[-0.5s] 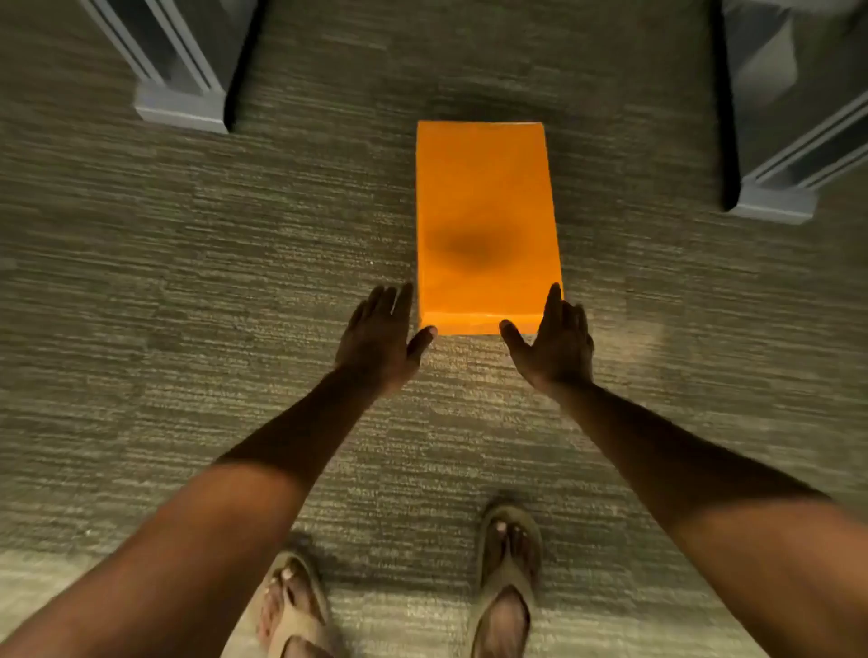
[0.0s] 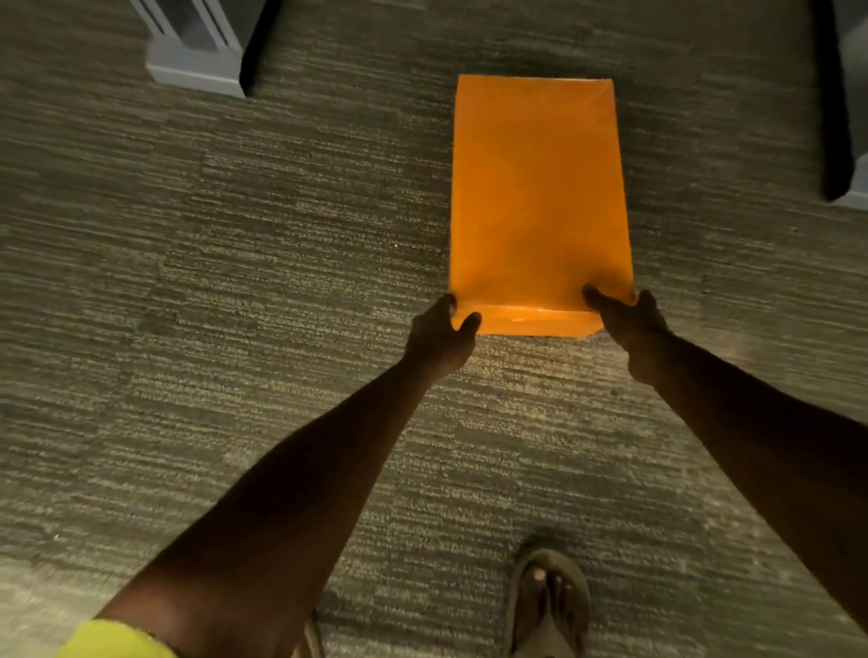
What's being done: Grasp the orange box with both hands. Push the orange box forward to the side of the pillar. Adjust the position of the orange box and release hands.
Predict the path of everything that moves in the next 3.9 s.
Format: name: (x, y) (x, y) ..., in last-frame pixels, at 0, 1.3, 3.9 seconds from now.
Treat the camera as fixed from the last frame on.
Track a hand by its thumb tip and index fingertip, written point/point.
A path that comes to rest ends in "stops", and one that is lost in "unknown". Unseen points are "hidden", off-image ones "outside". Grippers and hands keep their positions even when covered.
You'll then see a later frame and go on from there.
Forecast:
orange box: (540, 201) (334, 154) (239, 89)
left hand: (476, 311)/(451, 292) (275, 255)/(258, 253) (190, 183)/(155, 157)
right hand: (584, 286)/(641, 288) (383, 239)/(444, 206) (277, 211)/(280, 136)

